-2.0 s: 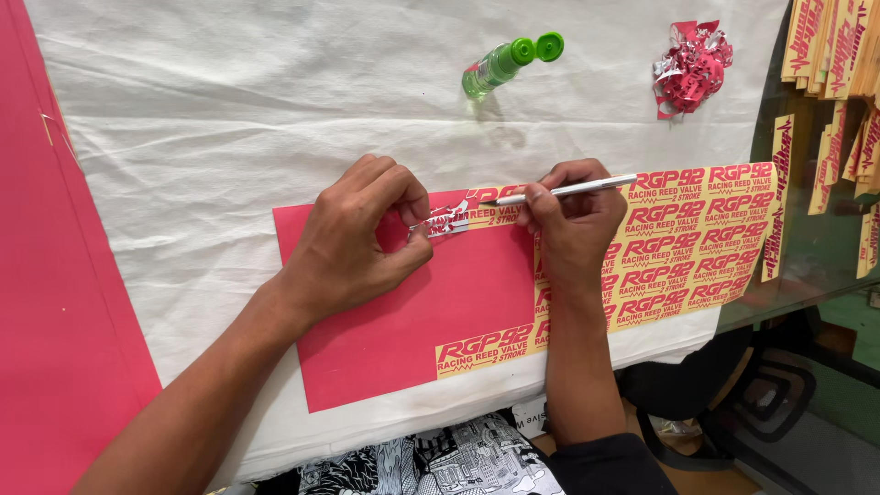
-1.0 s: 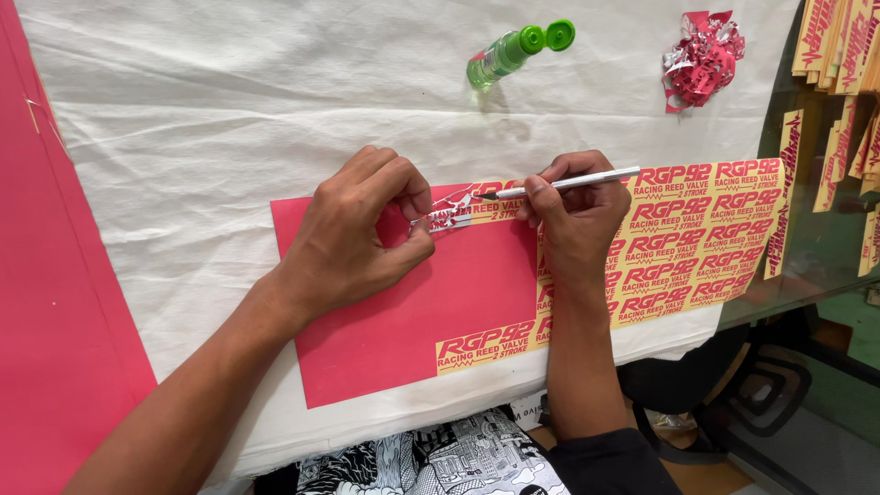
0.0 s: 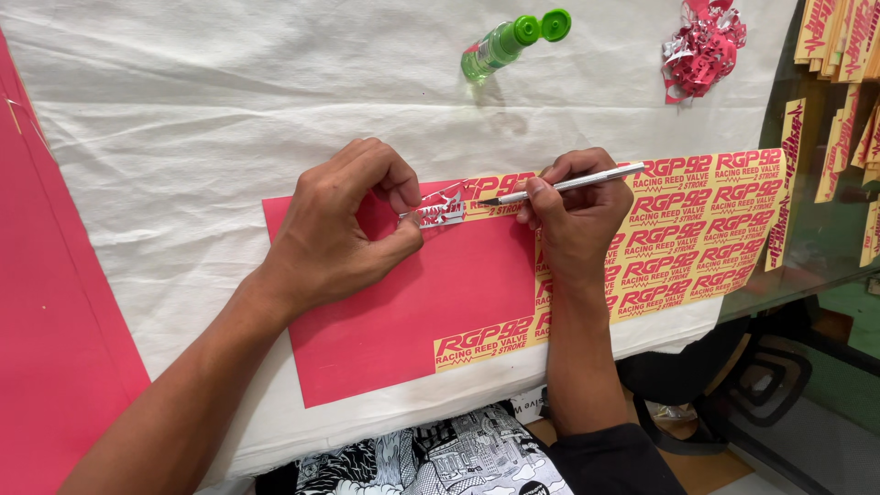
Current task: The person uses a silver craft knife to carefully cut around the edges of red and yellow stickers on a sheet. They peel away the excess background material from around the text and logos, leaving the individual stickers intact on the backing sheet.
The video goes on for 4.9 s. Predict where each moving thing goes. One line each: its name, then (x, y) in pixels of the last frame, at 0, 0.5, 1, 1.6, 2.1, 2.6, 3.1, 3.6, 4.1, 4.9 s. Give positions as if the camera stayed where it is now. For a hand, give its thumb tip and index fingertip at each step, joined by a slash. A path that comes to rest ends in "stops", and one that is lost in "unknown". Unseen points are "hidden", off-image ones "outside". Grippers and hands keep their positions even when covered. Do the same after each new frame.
left hand: (415, 210)/(412, 203) (400, 212)/(404, 208) (401, 214)/(405, 208) (401, 211)/(405, 208) (398, 218)/(406, 212) (400, 216)/(404, 210) (396, 216)/(403, 209) (390, 212)/(400, 205) (387, 210)/(397, 203) (388, 207)/(394, 199)

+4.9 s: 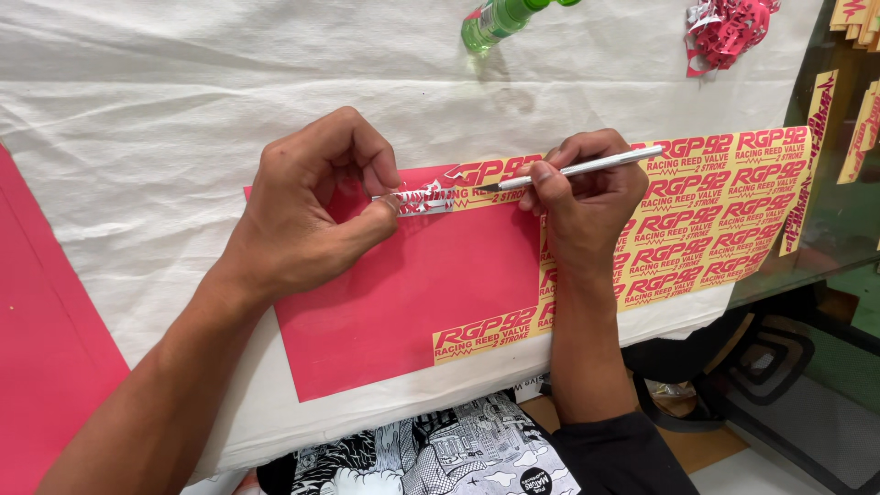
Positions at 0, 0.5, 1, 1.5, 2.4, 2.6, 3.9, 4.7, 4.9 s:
silver craft knife: (572, 169) (569, 171) (605, 152) (557, 188) (551, 183) (553, 180) (552, 188) (540, 176) (540, 176)
strip of excess red vinyl: (418, 198) (414, 196) (412, 193) (416, 194) (411, 188) (408, 188) (394, 187) stops
left hand: (380, 197)/(385, 189) (378, 190)/(377, 183) (376, 189)/(371, 178) (378, 189)/(380, 184) (355, 174)/(367, 167) (353, 174)/(363, 167) (357, 165)/(338, 148) (351, 163)/(331, 142) (348, 165)/(332, 144)
right hand: (537, 157)/(556, 166) (534, 157)/(551, 169) (583, 141)/(599, 150) (524, 175)/(541, 181) (520, 167)/(537, 176) (524, 165)/(541, 176) (519, 173)/(538, 185) (508, 162)/(525, 171) (508, 160)/(523, 169)

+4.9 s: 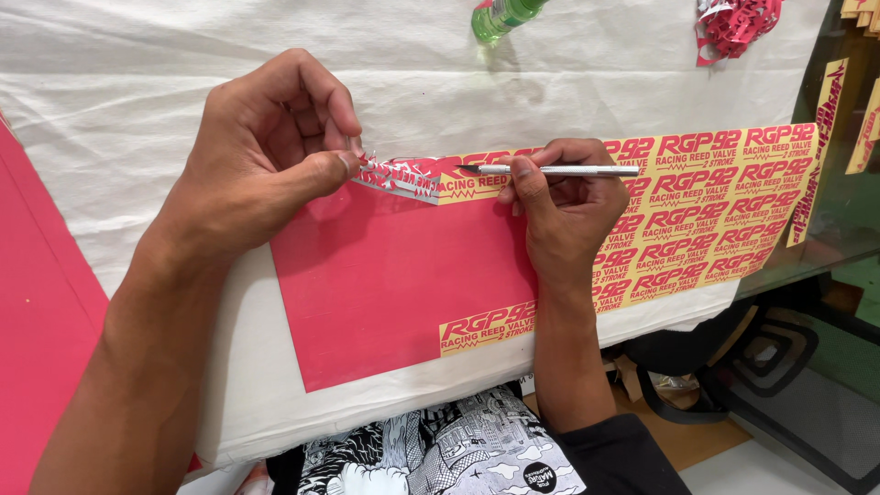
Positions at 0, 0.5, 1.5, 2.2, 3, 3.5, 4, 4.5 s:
silver craft knife: (550, 170) (558, 176) (549, 181) (546, 181) (542, 182) (543, 183) (542, 187) (534, 187)
left hand: (359, 159)/(344, 137) (355, 155)/(343, 137) (349, 151)/(341, 129) (340, 151)/(338, 125) (345, 151)/(336, 125) (343, 151)/(338, 125) (349, 151)/(336, 125) (340, 153)/(335, 127)
right hand: (518, 155)/(533, 164) (535, 163)/(548, 171) (516, 169)/(537, 178) (513, 170)/(533, 178) (506, 170)/(526, 179) (508, 170)/(527, 178) (505, 176)/(527, 182) (492, 177)/(514, 183)

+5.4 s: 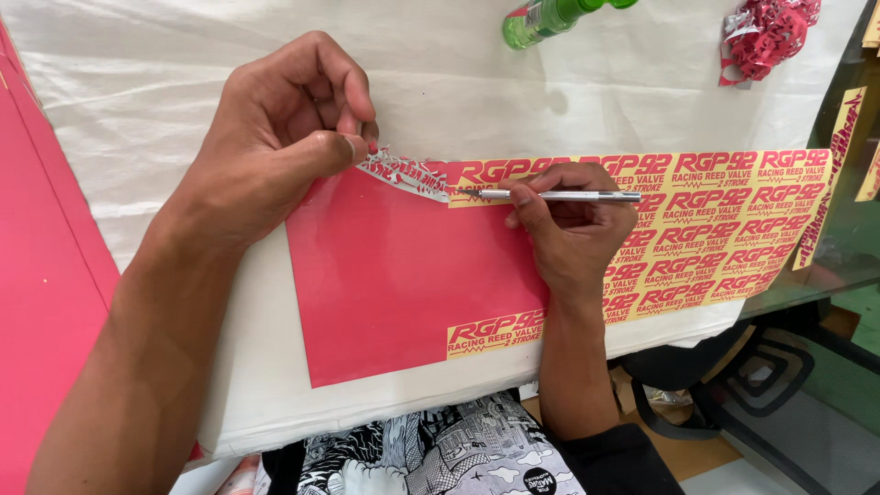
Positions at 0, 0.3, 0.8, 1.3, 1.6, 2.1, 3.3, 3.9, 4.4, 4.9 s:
silver craft knife: (553, 195) (554, 194) (556, 193) (553, 194) (560, 194) (580, 196) (608, 235) (524, 281) (535, 280) (546, 282)
strip of excess red vinyl: (406, 175) (408, 176) (406, 177) (404, 179) (400, 185) (393, 194) (609, 200) hidden hidden hidden
left hand: (347, 147)/(359, 121) (359, 144)/(360, 121) (346, 151)/(362, 121) (360, 154)/(361, 135) (350, 159)/(359, 137) (329, 164)/(336, 138) (624, 197)/(624, 198) outside outside (625, 16)/(630, 1)
right hand: (516, 185)/(536, 189) (517, 186)/(537, 188) (521, 182)/(539, 189) (519, 184)/(536, 188) (530, 181)/(546, 189) (545, 183)/(560, 190) (582, 224)/(592, 232) (498, 275)/(508, 278) (508, 276)/(515, 279) (522, 275)/(527, 281)

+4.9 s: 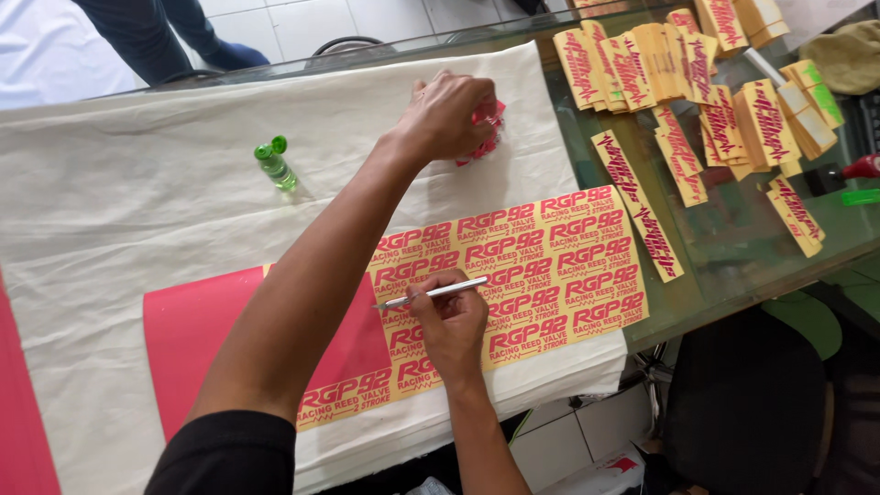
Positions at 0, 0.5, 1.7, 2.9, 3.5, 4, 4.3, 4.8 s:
silver craft knife: (432, 293) (543, 260) (586, 221) (562, 202) (574, 198) (566, 195) (583, 227) (591, 247)
left hand: (484, 125)/(486, 116) (432, 267)/(438, 245) (479, 237)/(460, 247) (461, 232)/(443, 225) (469, 246)/(457, 217) (469, 249)/(444, 210) (476, 274)/(468, 246) (490, 295)/(502, 290)
right hand: (411, 286)/(417, 292) (529, 249)/(535, 259) (565, 224)/(569, 219) (543, 202)/(551, 203) (554, 196)/(562, 195) (542, 203)/(551, 193) (558, 229)/(567, 221) (565, 245)/(575, 245)

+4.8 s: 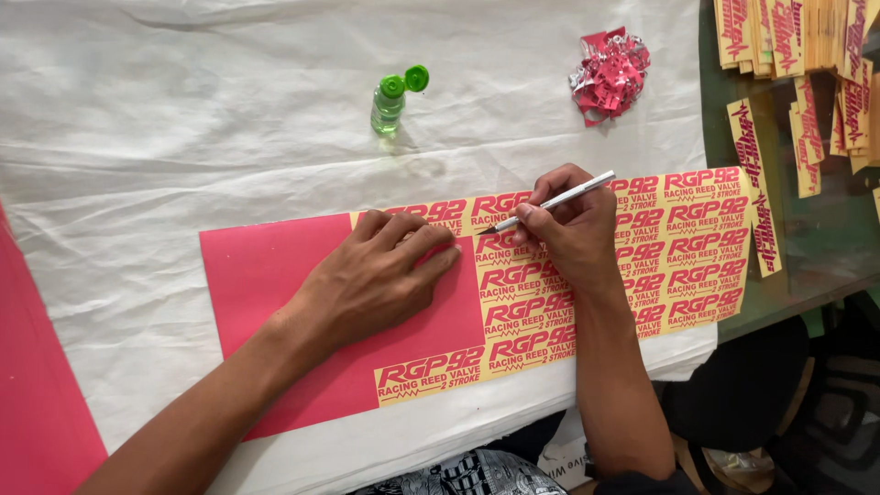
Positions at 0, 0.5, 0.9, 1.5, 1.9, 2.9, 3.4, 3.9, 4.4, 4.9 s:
silver craft knife: (549, 203) (546, 203) (544, 202) (542, 204) (541, 207) (542, 206) (566, 193) stops
left hand: (431, 266)/(445, 260) (426, 271)/(454, 262) (429, 272)/(457, 260) (432, 276)/(458, 263) (448, 294)/(457, 289) (447, 298)/(480, 276) (448, 311)/(484, 269) (446, 304)/(490, 262) (468, 298)/(492, 259) (471, 301)/(489, 259)
right hand: (519, 203)/(532, 202) (514, 206)/(529, 203) (515, 205)/(529, 202) (513, 206)/(527, 203) (509, 210)/(524, 207) (510, 207)/(525, 207) (543, 181)/(558, 186) (544, 180)/(560, 185) (542, 187)/(563, 188) (541, 187)/(562, 189)

